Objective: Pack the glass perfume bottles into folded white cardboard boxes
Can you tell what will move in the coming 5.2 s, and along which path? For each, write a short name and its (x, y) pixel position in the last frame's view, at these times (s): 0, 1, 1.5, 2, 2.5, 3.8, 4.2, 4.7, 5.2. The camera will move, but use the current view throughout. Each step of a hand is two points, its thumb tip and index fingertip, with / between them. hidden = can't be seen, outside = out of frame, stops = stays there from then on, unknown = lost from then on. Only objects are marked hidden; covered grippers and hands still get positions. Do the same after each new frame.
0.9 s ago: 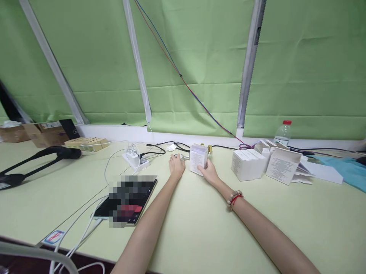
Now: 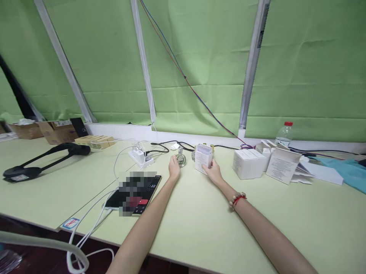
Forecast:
white cardboard perfume box: (203, 158) (203, 159) (203, 159) (205, 158) (200, 162) (199, 166) stops
round glass perfume bottle: (181, 159) (188, 163) (188, 162) (189, 159) (190, 156) (196, 154) (196, 155) stops
left hand: (174, 156)/(178, 156) (193, 163)/(187, 162) (191, 161)/(187, 159) (190, 160)/(187, 155) (195, 156)/(191, 150) (197, 156)/(195, 149) (198, 156)/(196, 151) (199, 154)/(195, 157) (197, 154)/(194, 157)
right hand: (202, 165)/(205, 159) (202, 165)/(205, 159) (202, 166)/(205, 159) (207, 163)/(209, 157) (203, 171)/(200, 165) (204, 173)/(199, 167) stops

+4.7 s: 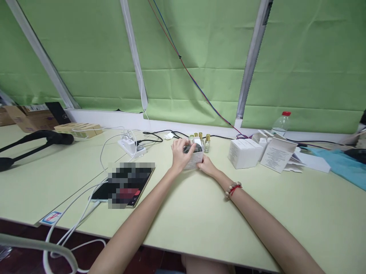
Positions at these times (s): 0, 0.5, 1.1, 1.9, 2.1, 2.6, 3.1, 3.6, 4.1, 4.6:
left hand: (194, 144)/(190, 147) (192, 144)/(189, 147) (194, 146)/(191, 145) (193, 147)/(191, 146) (193, 148)/(192, 146) (193, 148)/(191, 141) (192, 147)/(194, 141) (190, 148)/(194, 144) (189, 148)/(193, 145) (189, 148)/(189, 141)
right hand: (198, 165)/(193, 158) (197, 165)/(193, 158) (197, 156)/(199, 141) (194, 155)/(195, 146) (194, 154)/(195, 148) (194, 156)/(195, 148) (193, 156)/(193, 142) (192, 157)/(193, 143) (194, 156)/(195, 148) (199, 153)/(200, 147)

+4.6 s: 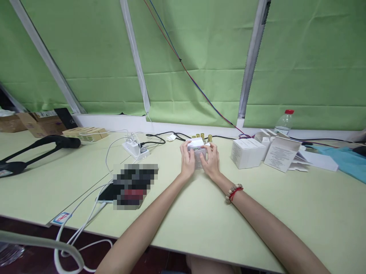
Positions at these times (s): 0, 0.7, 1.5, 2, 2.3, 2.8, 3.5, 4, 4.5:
left hand: (191, 149)/(191, 142) (190, 150)/(191, 144) (191, 149)/(191, 143) (188, 147)/(192, 147) (187, 146)/(192, 148) (191, 148)/(194, 148) (190, 148)/(191, 142) (190, 148)/(189, 142) (189, 147)/(187, 141)
right hand: (201, 153)/(202, 148) (203, 152)/(207, 142) (204, 151)/(206, 146) (206, 152)/(206, 144) (205, 152)/(206, 146) (206, 152)/(206, 148) (205, 152)/(205, 143) (203, 152)/(207, 139) (201, 152)/(210, 140)

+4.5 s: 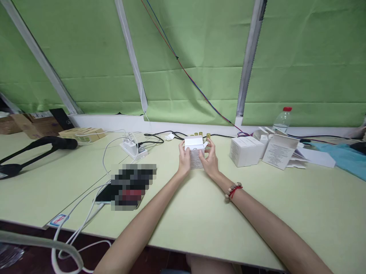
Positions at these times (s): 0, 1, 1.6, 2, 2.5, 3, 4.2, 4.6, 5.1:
left hand: (187, 147)/(185, 140) (189, 145)/(193, 143) (193, 151)/(192, 142) (195, 152)/(191, 147) (196, 152)/(193, 147) stops
right hand: (200, 151)/(208, 139) (201, 150)/(207, 139) (200, 152)/(199, 146) (204, 148)/(201, 146) (206, 147)/(202, 146) (205, 147)/(202, 146) (205, 149)/(199, 147) (200, 151)/(199, 148) (206, 148)/(200, 146)

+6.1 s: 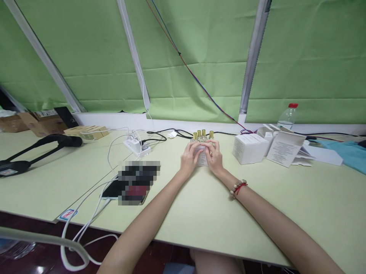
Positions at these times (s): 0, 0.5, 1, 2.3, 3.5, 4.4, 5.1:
white cardboard perfume box: (201, 155) (201, 155) (200, 152) (204, 152) (237, 149) stops
left hand: (200, 151)/(200, 144) (201, 151)/(200, 147) (204, 155)/(194, 140) (206, 165)/(198, 149) (205, 162)/(204, 159) stops
right hand: (206, 148)/(201, 145) (202, 147)/(202, 148) (201, 147)/(202, 146) (205, 163)/(207, 155) (233, 156)/(242, 150) (233, 152)/(250, 148) (232, 147)/(233, 147)

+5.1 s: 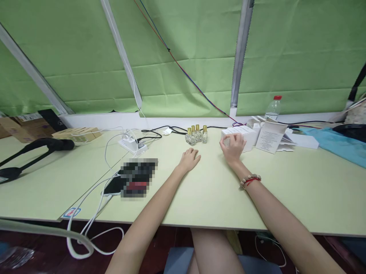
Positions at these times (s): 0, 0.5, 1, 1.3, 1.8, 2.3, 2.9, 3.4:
left hand: (200, 156)/(199, 153) (200, 156)/(199, 152) (199, 155)/(198, 152) (199, 155)/(198, 152) (200, 155)/(198, 152) (200, 156)/(199, 152) (199, 155)/(198, 153) (192, 164)/(193, 161)
right hand: (224, 139)/(224, 139) (214, 153)/(215, 155) (213, 156)/(213, 158) (213, 149)/(215, 155) (215, 152)/(216, 157) (212, 155)/(214, 160) (212, 156)/(214, 161) (236, 156)/(235, 162)

